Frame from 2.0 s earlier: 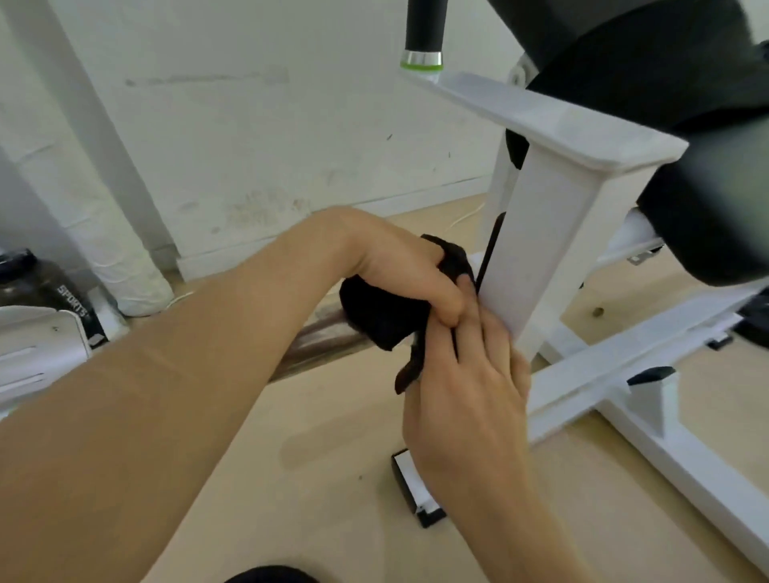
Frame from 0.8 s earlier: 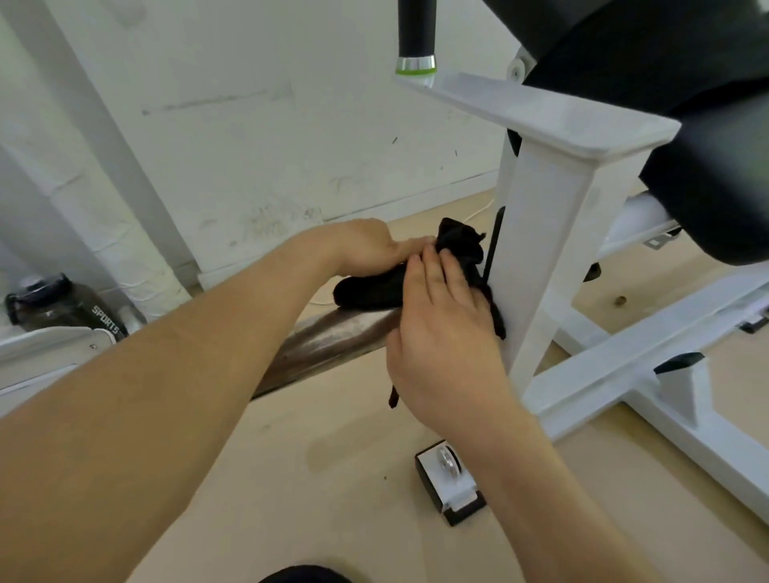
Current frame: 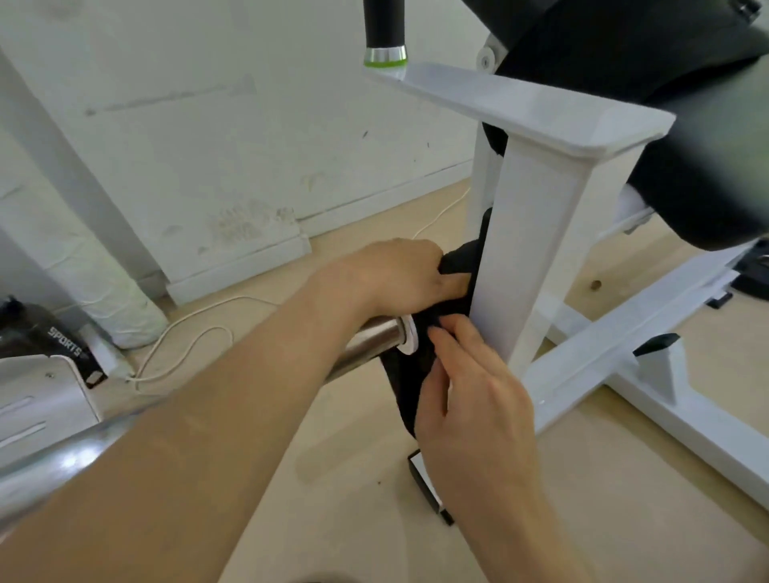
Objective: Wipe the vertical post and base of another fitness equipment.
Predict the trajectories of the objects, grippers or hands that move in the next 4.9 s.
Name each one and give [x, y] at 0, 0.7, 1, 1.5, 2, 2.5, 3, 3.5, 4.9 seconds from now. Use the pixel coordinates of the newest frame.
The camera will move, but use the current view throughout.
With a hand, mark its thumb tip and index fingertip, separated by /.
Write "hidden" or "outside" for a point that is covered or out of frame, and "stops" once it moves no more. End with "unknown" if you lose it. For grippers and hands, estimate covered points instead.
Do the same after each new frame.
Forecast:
black cleaning cloth: [430, 322] [419, 340] [415, 272] [442, 323] [526, 501] [578, 376] [556, 333] [592, 223] [567, 260]
left hand: [474, 280]/[431, 290] [456, 283]/[411, 293] [403, 361]/[434, 344] [437, 315]/[432, 276] [595, 394]/[539, 360] [510, 368]/[521, 373] [637, 306]/[570, 356] [586, 260]/[577, 185] [528, 268]/[543, 198]
right hand: [442, 364]/[426, 329] [469, 375]/[459, 308] [419, 338]/[401, 255] [467, 412]/[444, 361] [554, 403]/[543, 401] [549, 326]/[525, 298] [499, 267]/[469, 250] [594, 219]/[583, 185] [564, 302]/[573, 258]

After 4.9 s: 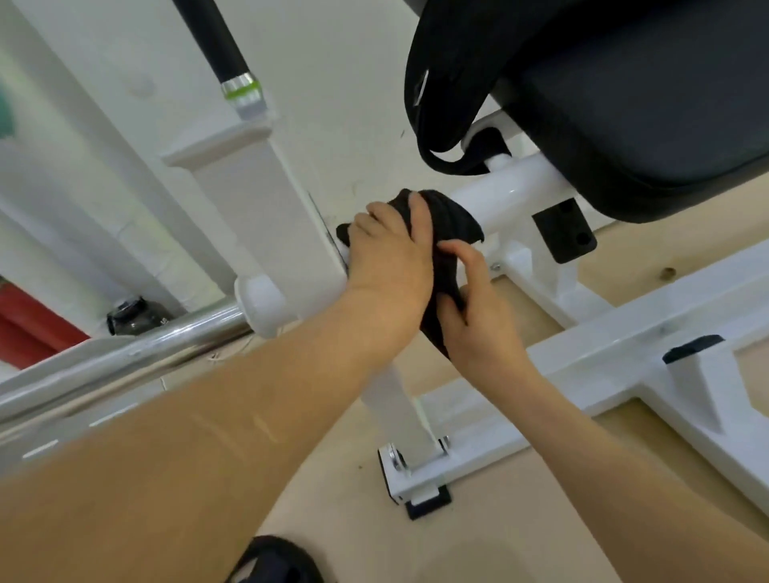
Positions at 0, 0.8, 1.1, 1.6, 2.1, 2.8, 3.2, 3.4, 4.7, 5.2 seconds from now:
black cleaning cloth: [442, 246] [516, 514] [462, 480] [360, 356] [377, 382] [516, 391] [504, 409] [497, 418] [511, 403] [499, 423]
left hand: [402, 257]/[407, 184] [462, 494]/[469, 456] [432, 488]/[421, 479] [330, 351]/[349, 330] [379, 389]/[364, 358] [470, 484]/[478, 494] [460, 394]/[478, 372] [498, 373]/[499, 355] [510, 413]/[498, 387] [501, 421]/[472, 379]
right hand: [446, 292]/[440, 244] [461, 478]/[453, 468] [488, 446]/[477, 433] [374, 338]/[369, 308] [349, 379]/[379, 331] [436, 421]/[427, 367] unknown

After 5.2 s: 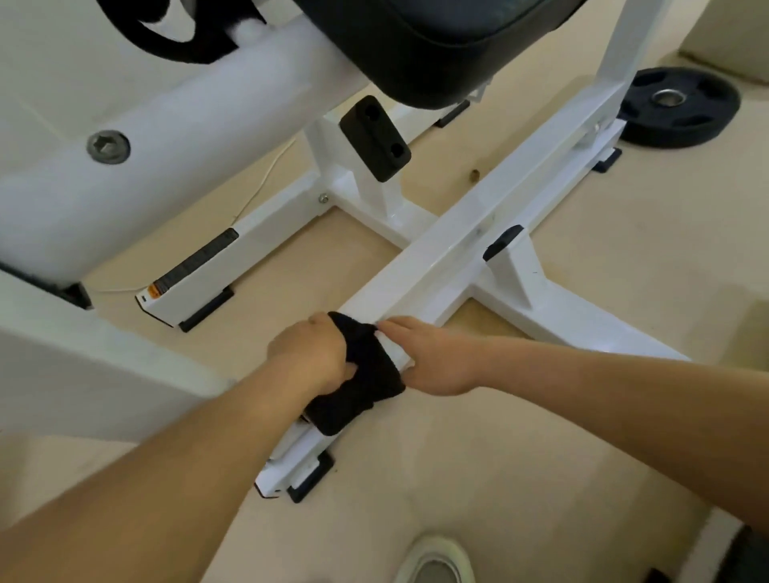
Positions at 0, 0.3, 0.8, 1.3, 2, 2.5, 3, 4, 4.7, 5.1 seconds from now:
black cleaning cloth: [358, 373] [436, 296] [437, 293] [406, 322] [483, 358] [422, 328] [413, 299] [475, 224] [428, 280] [379, 396]
left hand: [358, 371]/[320, 336] [437, 277]/[418, 227] [447, 269]/[424, 263] [432, 292]/[398, 246] [464, 290]/[473, 303] [354, 236]/[365, 241] [400, 311]/[380, 260] [442, 249]/[422, 233] [424, 306]/[434, 311] [370, 427]/[382, 394]
right hand: [401, 370]/[374, 315] [463, 327]/[442, 289] [470, 236]/[469, 212] [419, 309]/[410, 310] [500, 288]/[488, 281] [540, 300]/[505, 291] [407, 311]/[388, 263] [451, 278]/[457, 216] [446, 292]/[431, 285] [404, 365]/[398, 347]

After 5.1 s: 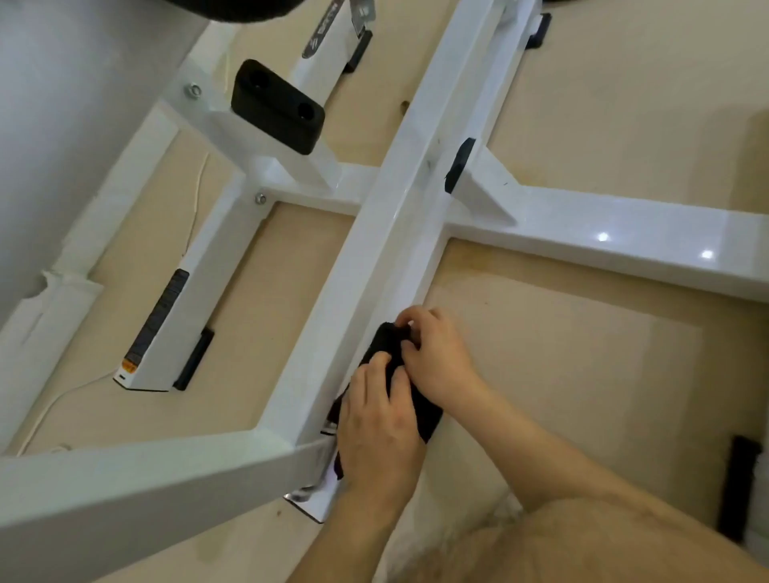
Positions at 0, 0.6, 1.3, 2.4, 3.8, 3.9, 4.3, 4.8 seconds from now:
black cleaning cloth: [394, 379] [435, 270] [445, 262] [547, 197] [690, 198] [601, 186] [503, 161] [519, 192]
left hand: [398, 413]/[396, 376] [435, 296]/[422, 246] [442, 283]/[436, 251] [537, 239]/[547, 184] [652, 240]/[695, 185] [574, 223]/[604, 170] [474, 163]/[474, 147] [579, 204]/[540, 198]
right hand: [406, 337]/[394, 321] [474, 316]/[470, 262] [472, 310]/[478, 262] [567, 202]/[575, 152] [673, 243]/[723, 192] [594, 234]/[626, 188] [491, 210]/[500, 150] [633, 203]/[636, 172]

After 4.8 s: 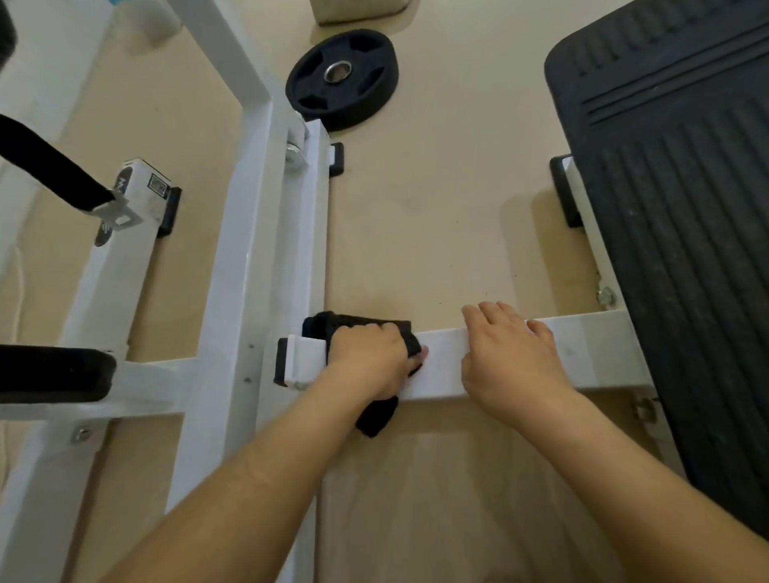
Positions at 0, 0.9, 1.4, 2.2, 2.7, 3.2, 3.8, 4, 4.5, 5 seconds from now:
black cleaning cloth: [367, 349] [408, 349] [475, 372] [525, 356] [500, 357] [446, 366] [494, 371] [441, 367] [284, 374] [223, 411]
left hand: [427, 347]/[392, 342] [433, 379]/[435, 309] [445, 433]/[447, 381] [470, 366]/[473, 328] [447, 422]/[445, 359] [397, 436]/[399, 385] [439, 410]/[437, 345] [386, 451]/[388, 406] [249, 370]/[267, 328] [210, 418]/[226, 392]
right hand: [470, 347]/[461, 306] [476, 353]/[472, 323] [436, 323]/[455, 331] [484, 336]/[503, 296] [461, 347]/[473, 299] [410, 379]/[408, 318] [477, 383]/[480, 297] [417, 454]/[410, 373] [258, 400]/[225, 361] [259, 426]/[219, 395]

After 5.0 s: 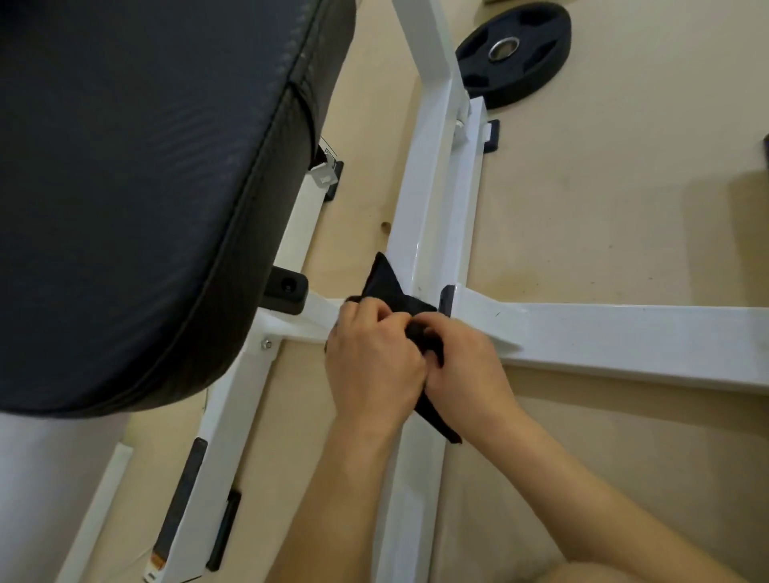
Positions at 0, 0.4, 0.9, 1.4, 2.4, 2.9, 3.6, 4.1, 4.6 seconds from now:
black cleaning cloth: [406, 331] [422, 294] [416, 291] [439, 212] [389, 374] [431, 234] [654, 200] hidden outside
left hand: [401, 331]/[405, 318] [421, 282]/[379, 249] [433, 291]/[375, 259] [447, 201]/[394, 170] [393, 378]/[352, 340] [437, 227]/[385, 187] [643, 152]/[683, 163] unknown
right hand: [433, 348]/[404, 318] [462, 311]/[458, 272] [473, 326]/[464, 269] [476, 290]/[463, 241] [405, 406]/[371, 369] [486, 338]/[467, 290] [650, 172]/[650, 150] unknown

